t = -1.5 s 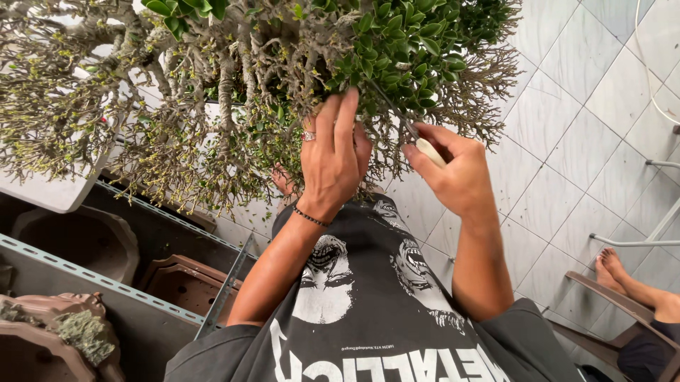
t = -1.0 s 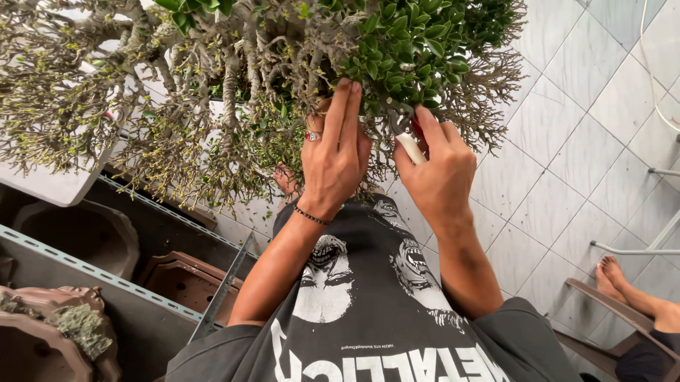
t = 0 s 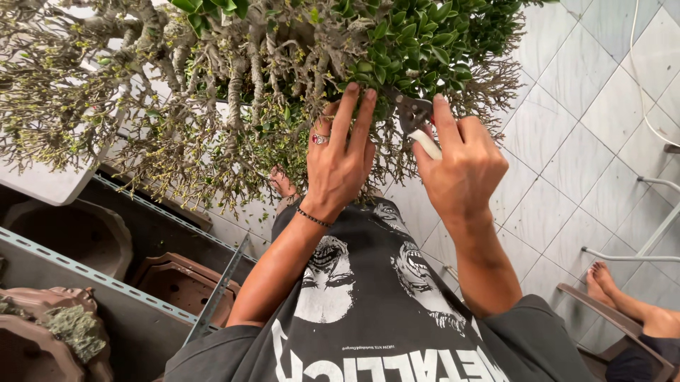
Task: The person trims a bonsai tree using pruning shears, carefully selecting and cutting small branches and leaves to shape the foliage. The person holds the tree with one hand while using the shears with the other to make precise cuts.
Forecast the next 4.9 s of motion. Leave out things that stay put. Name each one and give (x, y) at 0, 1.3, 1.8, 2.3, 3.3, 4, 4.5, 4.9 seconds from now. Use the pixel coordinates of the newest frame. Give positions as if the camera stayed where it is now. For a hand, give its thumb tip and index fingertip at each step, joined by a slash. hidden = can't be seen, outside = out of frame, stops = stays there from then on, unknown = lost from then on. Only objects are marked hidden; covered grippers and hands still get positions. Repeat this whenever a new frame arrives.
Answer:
pruning shears with red and white handles: (414, 117) (404, 118) (406, 119) (409, 118) (371, 98) (445, 100) (415, 166) (401, 161)
left hand: (357, 134)/(373, 96) (356, 136)/(364, 100) (358, 139)/(366, 103) (360, 142)/(367, 108) (356, 143)/(365, 111) (359, 136)/(353, 111) (368, 121)/(361, 101) (354, 114)/(356, 99)
right hand: (429, 130)/(440, 99) (414, 132)/(426, 96) (417, 136)/(429, 102) (426, 136)/(430, 92) (401, 78)/(385, 60) (466, 124)/(472, 74) (412, 183)/(402, 177) (409, 168)/(385, 182)

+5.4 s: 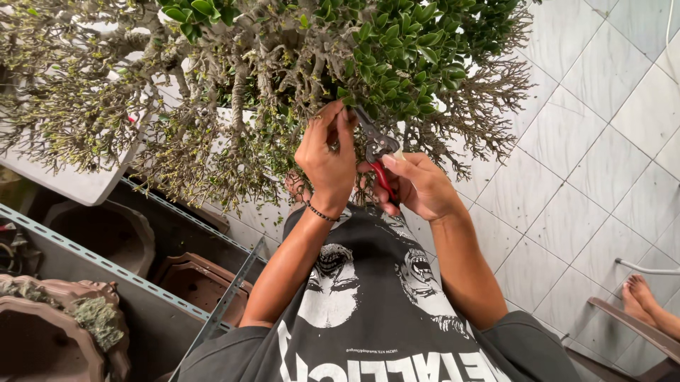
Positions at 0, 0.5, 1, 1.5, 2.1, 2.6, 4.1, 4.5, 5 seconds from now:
pruning shears with red and white handles: (381, 150) (389, 154) (388, 149) (395, 148) (385, 155) (386, 148) (393, 161) (382, 154) (369, 144)
left hand: (339, 115)/(339, 103) (340, 117)/(343, 102) (338, 114)/(342, 100) (342, 112)/(344, 100) (345, 110)/(344, 97) (340, 107)/(340, 95) (347, 128)/(342, 117) (345, 102)/(338, 84) (336, 108)/(340, 103)
right hand: (385, 155)/(377, 180) (399, 165)/(371, 178) (397, 156)/(368, 176) (398, 156)/(379, 182) (382, 169)/(379, 189) (382, 159)/(378, 160) (391, 179)/(381, 190) (397, 162)/(368, 178) (387, 150)/(356, 166)

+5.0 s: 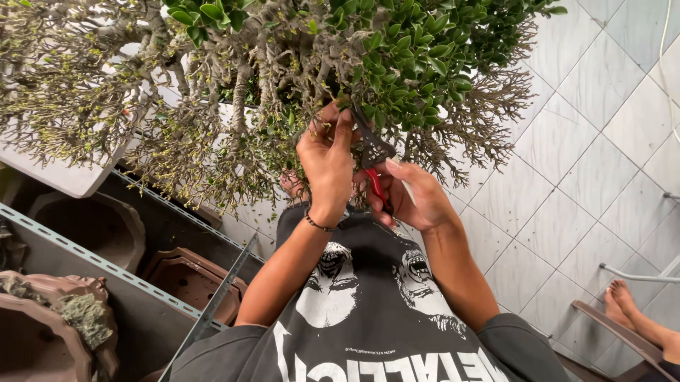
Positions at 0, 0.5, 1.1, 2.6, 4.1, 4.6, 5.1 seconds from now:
pruning shears with red and white handles: (375, 155) (375, 155) (385, 159) (400, 147) (388, 162) (388, 159) (395, 158)
right hand: (393, 162)/(361, 177) (395, 160)/(366, 183) (383, 174)/(377, 193) (398, 159)/(409, 143) (381, 176)/(391, 162) (382, 172)/(385, 166) (387, 168)/(391, 162)

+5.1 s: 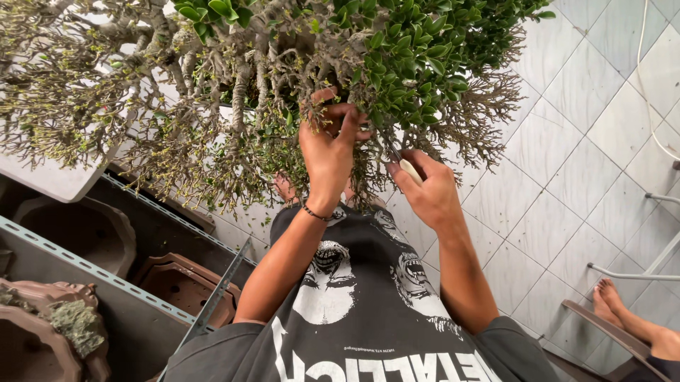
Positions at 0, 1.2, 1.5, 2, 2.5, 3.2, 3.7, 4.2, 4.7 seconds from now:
pruning shears with red and white handles: (395, 155) (406, 147) (405, 146) (402, 148) (408, 163) (390, 159) (386, 166) (382, 164) (380, 164)
left hand: (355, 110)/(356, 101) (352, 119)/(348, 100) (354, 118)/(353, 102) (351, 124)/(354, 104) (364, 122)/(367, 111) (359, 122)/(362, 111) stops
right hand: (388, 164)/(391, 159) (397, 157)/(398, 159) (398, 157)/(399, 162) (392, 156)/(405, 172) (405, 173)/(404, 188) (398, 162)/(392, 184) (385, 173)/(374, 194) (382, 170)/(367, 187) (385, 170)/(367, 189)

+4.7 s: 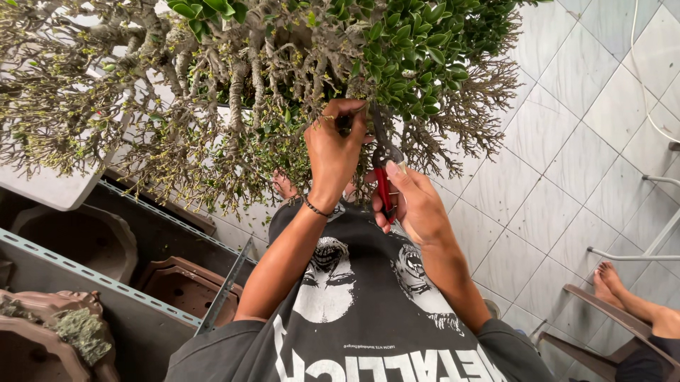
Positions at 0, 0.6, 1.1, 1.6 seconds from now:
right hand: (390, 162)/(371, 183) (381, 162)/(362, 174) (378, 167)/(370, 186) (380, 174)/(377, 182)

